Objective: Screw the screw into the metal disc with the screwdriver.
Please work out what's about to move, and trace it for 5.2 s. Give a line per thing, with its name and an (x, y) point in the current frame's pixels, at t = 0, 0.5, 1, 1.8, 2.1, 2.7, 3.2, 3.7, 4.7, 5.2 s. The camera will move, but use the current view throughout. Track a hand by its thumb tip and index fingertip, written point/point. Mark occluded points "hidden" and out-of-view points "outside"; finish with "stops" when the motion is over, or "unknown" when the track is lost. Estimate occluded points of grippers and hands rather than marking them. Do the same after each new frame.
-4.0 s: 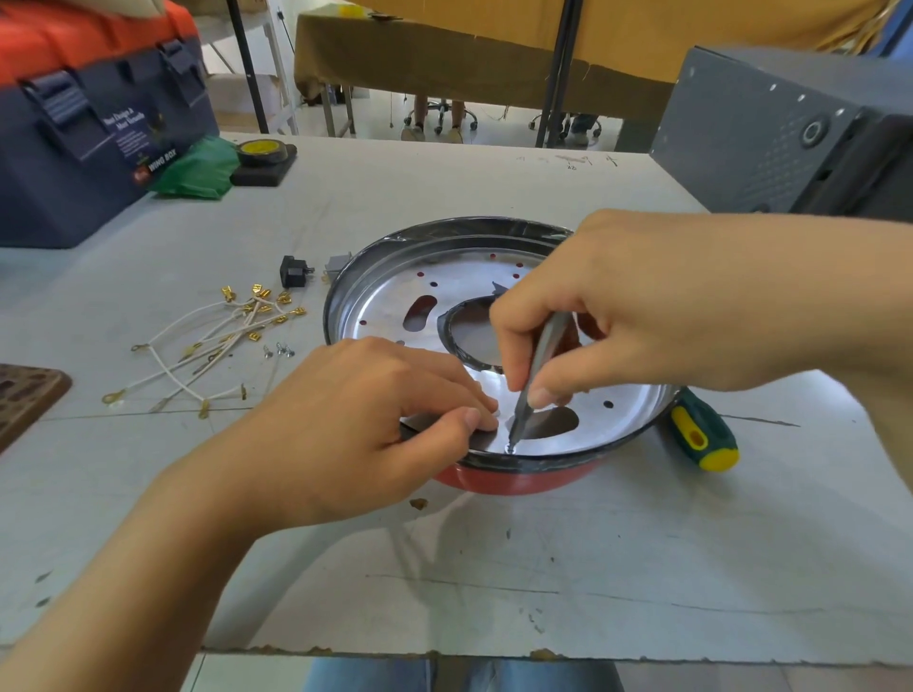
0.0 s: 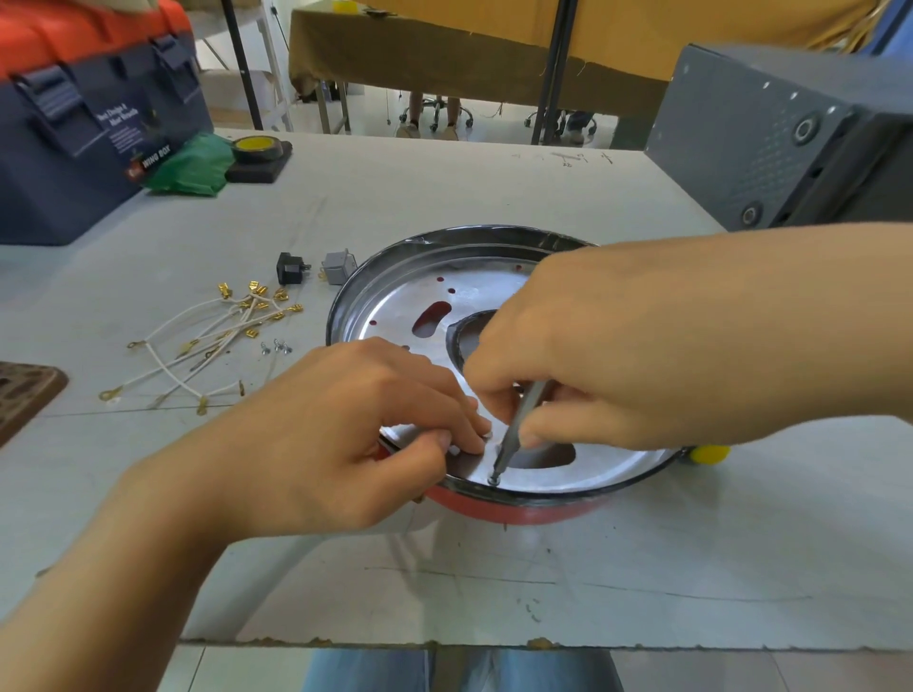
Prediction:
round metal disc in red and black housing: (508, 365) (509, 365) (519, 366) (509, 360) (514, 358) (490, 364) (485, 357) (488, 361) (467, 396) (464, 404)
slim silver screwdriver: hidden hidden (586, 329) (556, 360) (539, 380) (473, 388) (590, 313) (624, 278) (644, 320) (647, 319)
left hand: (450, 436)/(489, 469) (449, 431)/(474, 479) (451, 430)/(491, 453) (272, 332)/(291, 325) (290, 341)/(294, 342) (290, 299)/(294, 301) (373, 302)/(375, 303) (472, 351)/(475, 358) (537, 427)/(552, 432) (567, 443)/(589, 455)

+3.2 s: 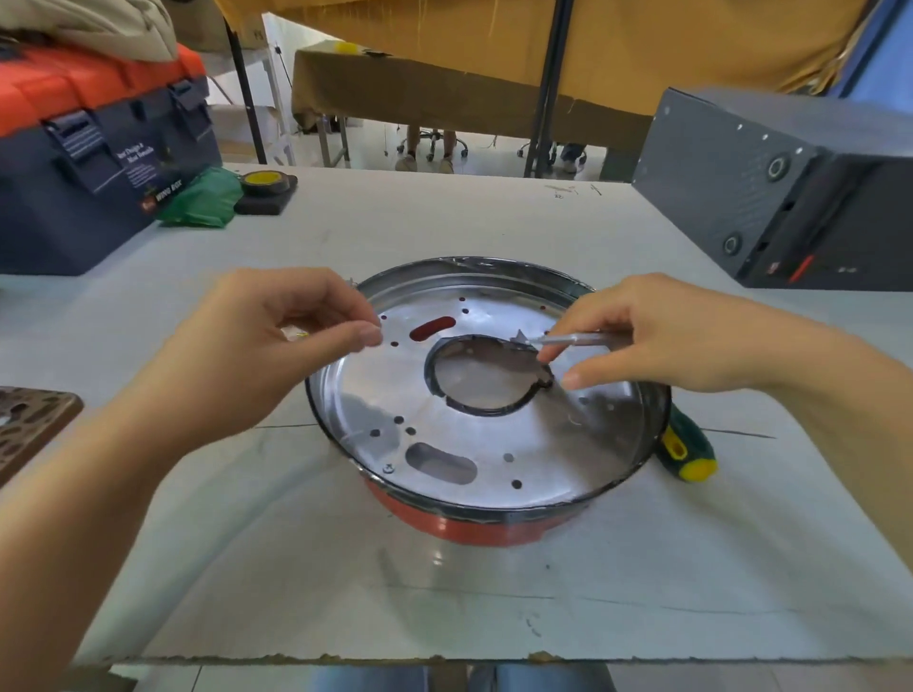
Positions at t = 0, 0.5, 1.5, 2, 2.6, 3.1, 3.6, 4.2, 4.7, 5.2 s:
round metal disc in red and black housing: (485, 381) (487, 385) (468, 418) (465, 425) (463, 424) (461, 424) (464, 431) stops
slim silver screwdriver: (582, 340) (613, 306) (633, 345) (636, 344) (640, 341) (642, 343) (645, 344) (645, 332) (643, 339) (644, 344)
left hand: (383, 332)/(383, 332) (473, 376)/(476, 382) (535, 446)/(549, 451) (563, 461)/(583, 472) (599, 519)/(618, 523) (607, 519)/(616, 529) (586, 506)/(597, 513) (595, 511)/(604, 515) (600, 514)/(611, 518) (592, 504)/(600, 510)
right hand: (550, 379)/(538, 366) (601, 319)/(584, 298) (621, 356)/(601, 339) (622, 355)/(600, 342) (629, 356)/(625, 360) (630, 357)/(637, 366) (630, 363)/(636, 368) (635, 360)/(657, 370) (632, 361)/(656, 370) (626, 359)/(621, 363)

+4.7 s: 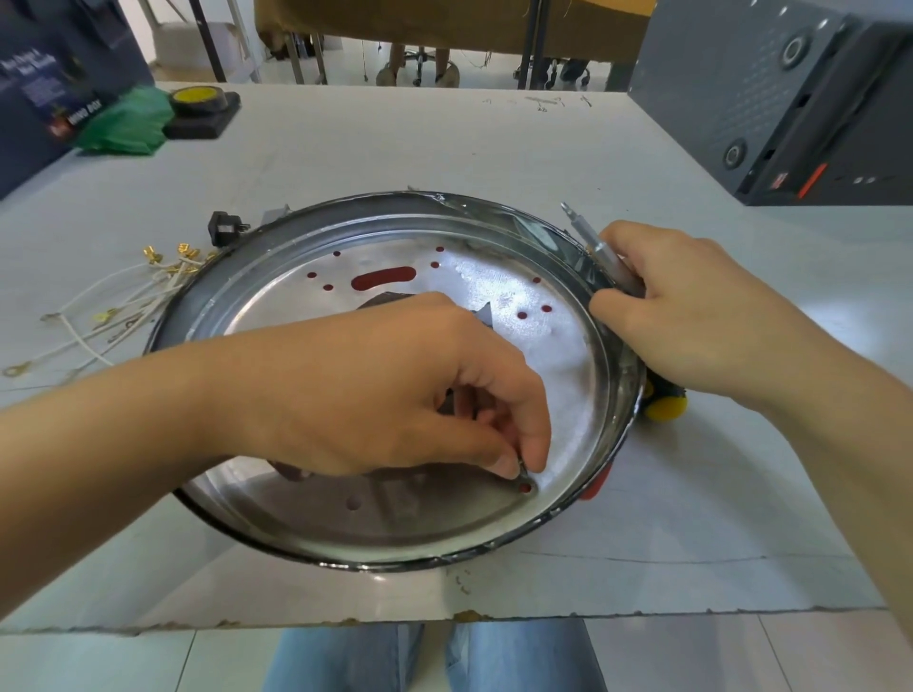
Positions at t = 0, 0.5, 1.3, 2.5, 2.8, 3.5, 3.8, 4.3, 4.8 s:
round metal disc in red and black housing: (401, 378) (399, 378) (396, 395) (393, 394) (392, 397) (389, 403) stops
small silver screw: (525, 475) (514, 456) (523, 463) (555, 472) (556, 476) (566, 488) (566, 487) (573, 486) (574, 491)
left hand: (531, 463)/(549, 467) (522, 452)/(536, 458) (534, 460)/(543, 465) (572, 463)/(579, 475) (575, 466)/(585, 479) (578, 482)/(586, 487) (574, 477)/(581, 489) (579, 479)/(581, 485) (583, 488)/(574, 492)
right hand: (595, 286)/(619, 293) (588, 283)/(582, 288) (590, 277)/(616, 288) (586, 272)/(612, 287) (583, 274)/(601, 289) stops

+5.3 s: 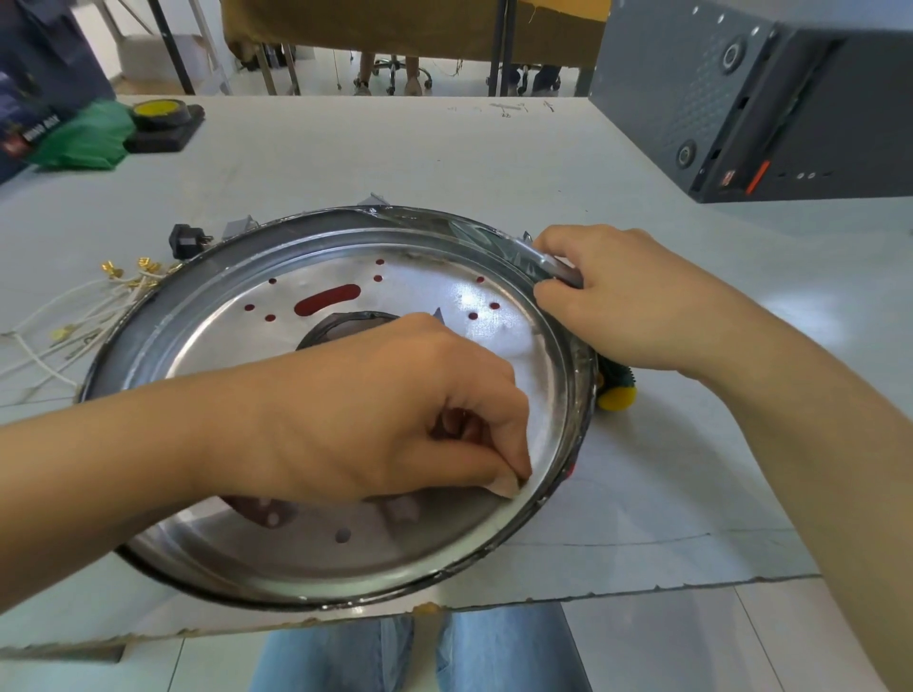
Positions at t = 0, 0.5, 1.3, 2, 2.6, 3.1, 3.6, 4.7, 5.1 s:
round metal disc in red and black housing: (344, 402) (344, 403) (365, 398) (373, 396) (365, 408) (364, 409) (367, 414) stops
slim silver screwdriver: (553, 267) (553, 269) (545, 254) (534, 242) (524, 243) hidden hidden (520, 243) (518, 245)
left hand: (521, 485)/(527, 487) (513, 461)/(520, 465) (395, 367)/(405, 362) (370, 324)/(369, 339) (441, 348)/(437, 370) (431, 357)/(458, 363) (424, 390)/(420, 412) (476, 360)/(517, 351) (510, 292)/(506, 308)
right hand: (532, 278)/(534, 294) (538, 276)/(529, 291) (508, 270)/(512, 271) (517, 272)/(529, 286) (507, 230)/(561, 309) (508, 234)/(554, 302) (510, 238)/(539, 303) (518, 235)/(573, 287) (518, 239)/(558, 307)

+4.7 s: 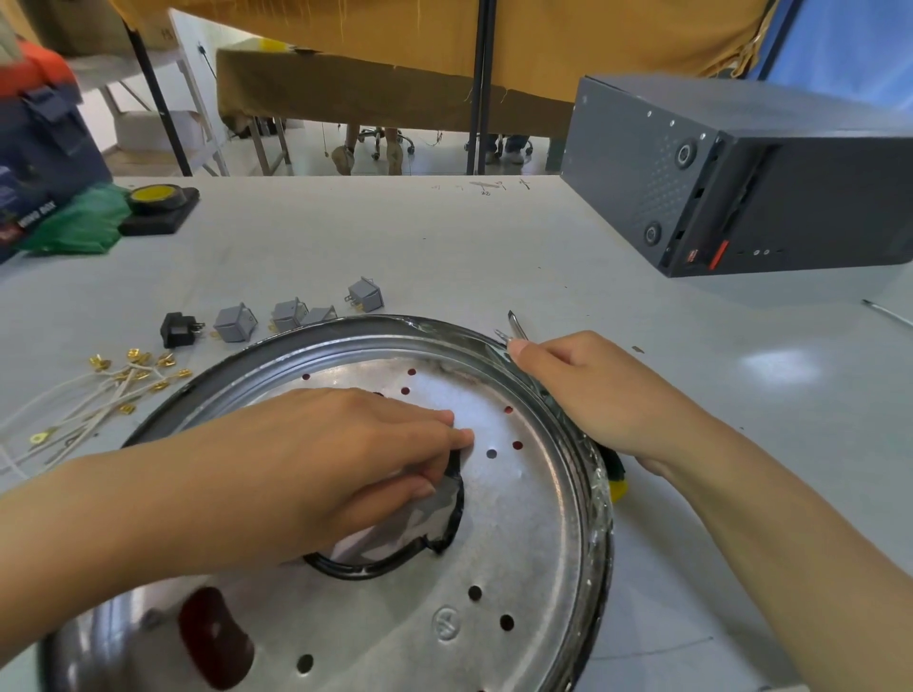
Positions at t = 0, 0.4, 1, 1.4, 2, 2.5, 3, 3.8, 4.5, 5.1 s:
slim silver screwdriver: (506, 340) (505, 340) (503, 338) (503, 339) (505, 338) (504, 338) (502, 338) (504, 339) (512, 326) (596, 240)
small silver screw: hidden hidden (489, 398) (500, 400) (513, 405) hidden hidden (513, 411) stops
left hand: (470, 467)/(509, 450) (500, 393)/(497, 408) (486, 394)/(501, 395) (499, 396)/(511, 398) (511, 399)/(521, 402) (514, 404)/(524, 407) (515, 407)/(519, 408) (513, 411)/(526, 406) (512, 408)/(513, 411) (512, 412)/(518, 402)
right hand: (505, 332)/(560, 383) (505, 336)/(545, 398) (504, 335)/(536, 398) (502, 334)/(546, 398) (504, 334)/(550, 395) (505, 335)/(546, 401) (503, 335)/(537, 398) (506, 334)/(543, 399) (518, 325)/(544, 379) (572, 220)/(542, 264)

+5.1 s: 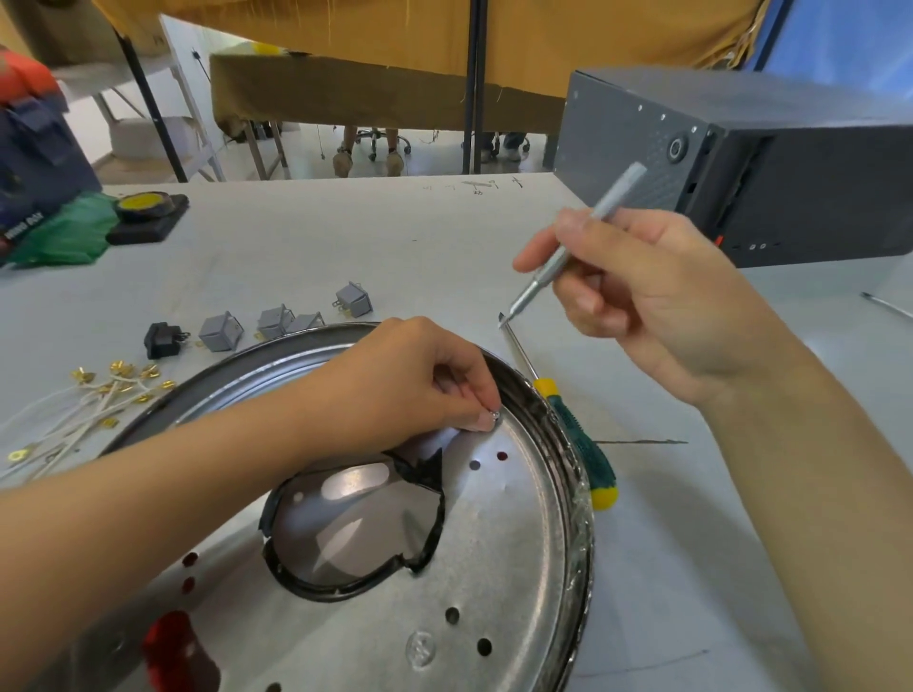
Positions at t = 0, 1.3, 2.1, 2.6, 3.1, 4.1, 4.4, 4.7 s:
slim silver screwdriver: (575, 243) (511, 335) (508, 334) (505, 340) (519, 335) (501, 338) stops
left hand: (498, 419)/(503, 409) (505, 422)/(501, 414) (506, 422)/(497, 412) (502, 420)/(499, 412) (495, 420)/(501, 412) (498, 441)/(491, 416) (476, 500)/(499, 419) (484, 530)/(490, 419)
right hand: (551, 222)/(520, 269) (474, 358)/(486, 310) (474, 344)/(497, 350) (457, 345)/(511, 347) (495, 358)/(498, 368) (460, 359)/(499, 358) (458, 355)/(504, 358) (481, 366)/(485, 373)

